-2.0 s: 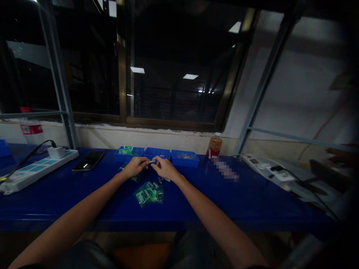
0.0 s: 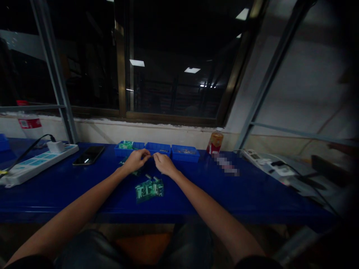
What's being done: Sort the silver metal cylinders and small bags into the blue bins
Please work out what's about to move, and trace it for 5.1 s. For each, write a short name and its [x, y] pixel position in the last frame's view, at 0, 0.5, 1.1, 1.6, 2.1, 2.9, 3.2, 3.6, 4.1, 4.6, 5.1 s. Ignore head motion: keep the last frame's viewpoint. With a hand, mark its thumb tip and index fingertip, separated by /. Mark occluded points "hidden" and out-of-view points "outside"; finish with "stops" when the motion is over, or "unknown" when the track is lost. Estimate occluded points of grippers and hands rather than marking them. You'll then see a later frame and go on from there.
left hand: [150, 156]/[151, 155] [153, 156]/[153, 156] [152, 156]/[152, 162] [152, 156]/[152, 163] [149, 157]/[149, 165] [151, 156]/[153, 155] [152, 157]/[155, 155] [152, 157]/[155, 156] [151, 155]/[154, 155] [151, 157]/[154, 156] [151, 156]/[152, 153]

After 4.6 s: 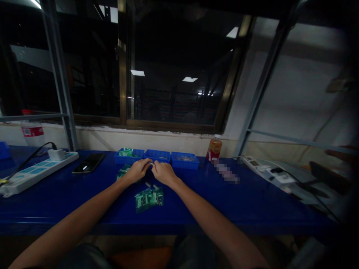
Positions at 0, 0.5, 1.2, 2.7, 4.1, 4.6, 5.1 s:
silver metal cylinder: [152, 164] [151, 162] [162, 155] hidden hidden hidden hidden
left hand: [150, 164]/[153, 164] [150, 163]/[152, 160] [148, 178]/[150, 172] [152, 184]/[154, 182] [149, 166]/[149, 167] [149, 165]/[150, 164] [148, 164]/[147, 168]
right hand: [154, 166]/[155, 166] [154, 163]/[154, 165] [162, 155]/[163, 155] [152, 170]/[150, 168] [150, 167]/[150, 168] [151, 166]/[151, 168] [150, 168]/[150, 162]

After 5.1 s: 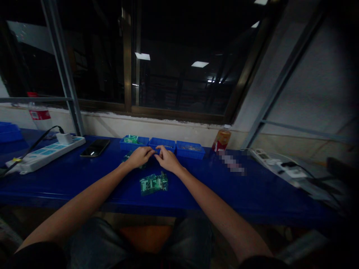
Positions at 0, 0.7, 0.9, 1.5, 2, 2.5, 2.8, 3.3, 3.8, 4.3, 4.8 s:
silver metal cylinder: [156, 152] [156, 151] [155, 152] [155, 150] [173, 144] hidden hidden hidden hidden hidden hidden
small green plastic bag: hidden hidden hidden hidden hidden hidden hidden [150, 159] [153, 152] [154, 140] [152, 147]
left hand: [154, 151]/[153, 155] [154, 151]/[155, 151] [153, 150]/[152, 155] [153, 149]/[154, 152] [162, 162]/[164, 156] [153, 168]/[155, 160] [157, 164]/[157, 162] [147, 155]/[150, 152] [149, 148]/[151, 153] [151, 142]/[148, 142] [152, 139]/[153, 145]
right hand: [156, 155]/[155, 149] [156, 153]/[156, 152] [156, 155]/[155, 152] [156, 153]/[155, 150] [173, 145]/[173, 145] [160, 167]/[162, 160] [159, 162]/[160, 159] [149, 167]/[155, 162] [160, 156]/[158, 157] [152, 144]/[153, 148] [158, 150]/[152, 149]

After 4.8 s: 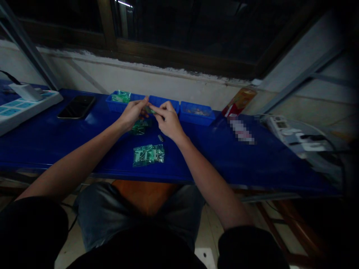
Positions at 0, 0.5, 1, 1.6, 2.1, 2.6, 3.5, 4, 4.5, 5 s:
small green plastic bag: [148, 110] [145, 114] [150, 110] [149, 108] [155, 108] [198, 111] [192, 110] [189, 109] stops
small green plastic bag: [144, 125] [144, 125] [144, 125] [144, 125] [144, 125] [144, 125] [144, 125] [144, 125] [146, 111] [145, 117]
left hand: [149, 97]/[150, 106] [145, 106]/[146, 105] [148, 110]/[149, 108] [142, 98]/[147, 111] [154, 112]/[156, 110] [145, 120]/[144, 118] [131, 127]/[132, 122] [138, 122]/[137, 117] [141, 124]/[143, 121] [144, 125]/[147, 120]
right hand: [156, 113]/[149, 111] [154, 115]/[147, 112] [152, 106]/[152, 115] [159, 111]/[153, 111] [157, 105]/[156, 113] [191, 104]/[193, 98] [170, 105]/[168, 103] [153, 116]/[151, 116] [149, 122]/[147, 126] [147, 126]/[146, 125]

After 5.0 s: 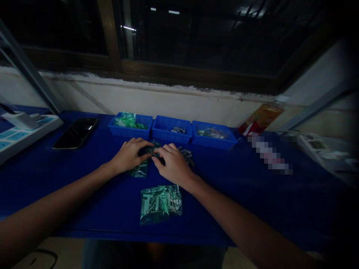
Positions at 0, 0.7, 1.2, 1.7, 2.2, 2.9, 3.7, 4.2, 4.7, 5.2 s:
small green plastic bag: [153, 150] [158, 141] [156, 145] [217, 115] [204, 133] stops
small green plastic bag: [139, 170] [139, 170] [139, 170] [139, 170] [144, 149] [156, 151] [206, 124] [206, 133] stops
small green plastic bag: [171, 200] [171, 200] [171, 200] [171, 200] [171, 200] [171, 200] [171, 200] [172, 200] [166, 188] [161, 177]
small green plastic bag: [154, 205] [154, 205] [154, 205] [154, 205] [154, 205] [154, 205] [154, 205] [150, 175] [147, 168] [142, 170]
left hand: [151, 154]/[153, 146] [151, 150]/[155, 149] [148, 150]/[150, 150] [144, 159]/[151, 153] [148, 153]/[151, 137] [149, 149]/[153, 155] [158, 197]/[169, 161] [154, 175]/[161, 165] [153, 168]/[160, 163] [155, 170]/[157, 165]
right hand: [154, 157]/[153, 154] [163, 147]/[158, 147] [157, 151]/[156, 151] [220, 122]/[215, 124] [156, 165]/[152, 155] [162, 159]/[154, 148] [203, 128]/[201, 124] [163, 187]/[167, 177] [166, 183]/[155, 179] [163, 163]/[164, 147]

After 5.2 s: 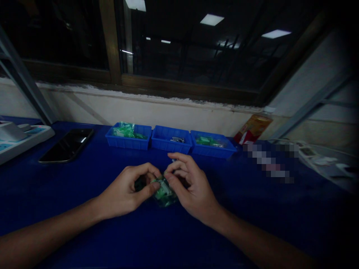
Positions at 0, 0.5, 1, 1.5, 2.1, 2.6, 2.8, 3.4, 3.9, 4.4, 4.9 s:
small green plastic bag: [165, 191] [159, 171] [160, 166] [158, 174] [210, 126] [209, 141] stops
small green plastic bag: [143, 184] [149, 189] [149, 189] [149, 189] [149, 185] [147, 170] [154, 179] [160, 164] [162, 167] [136, 133] [128, 133]
left hand: [158, 183]/[160, 177] [153, 167]/[153, 156] [155, 167]/[155, 168] [153, 169]/[156, 166] [155, 187]/[159, 168] [148, 166]/[152, 153] [156, 178]/[157, 173] [155, 168]/[155, 156] [156, 176]/[158, 177] [136, 136]/[132, 134] [164, 160]/[156, 138]
right hand: [167, 175]/[167, 157] [164, 173]/[164, 175] [170, 168]/[168, 170] [172, 175]/[161, 173] [213, 136]/[209, 137] [172, 170]/[168, 165] [167, 180]/[165, 180] [173, 175]/[167, 167] [172, 171]/[166, 170] [173, 169]/[166, 165] [179, 154]/[176, 157]

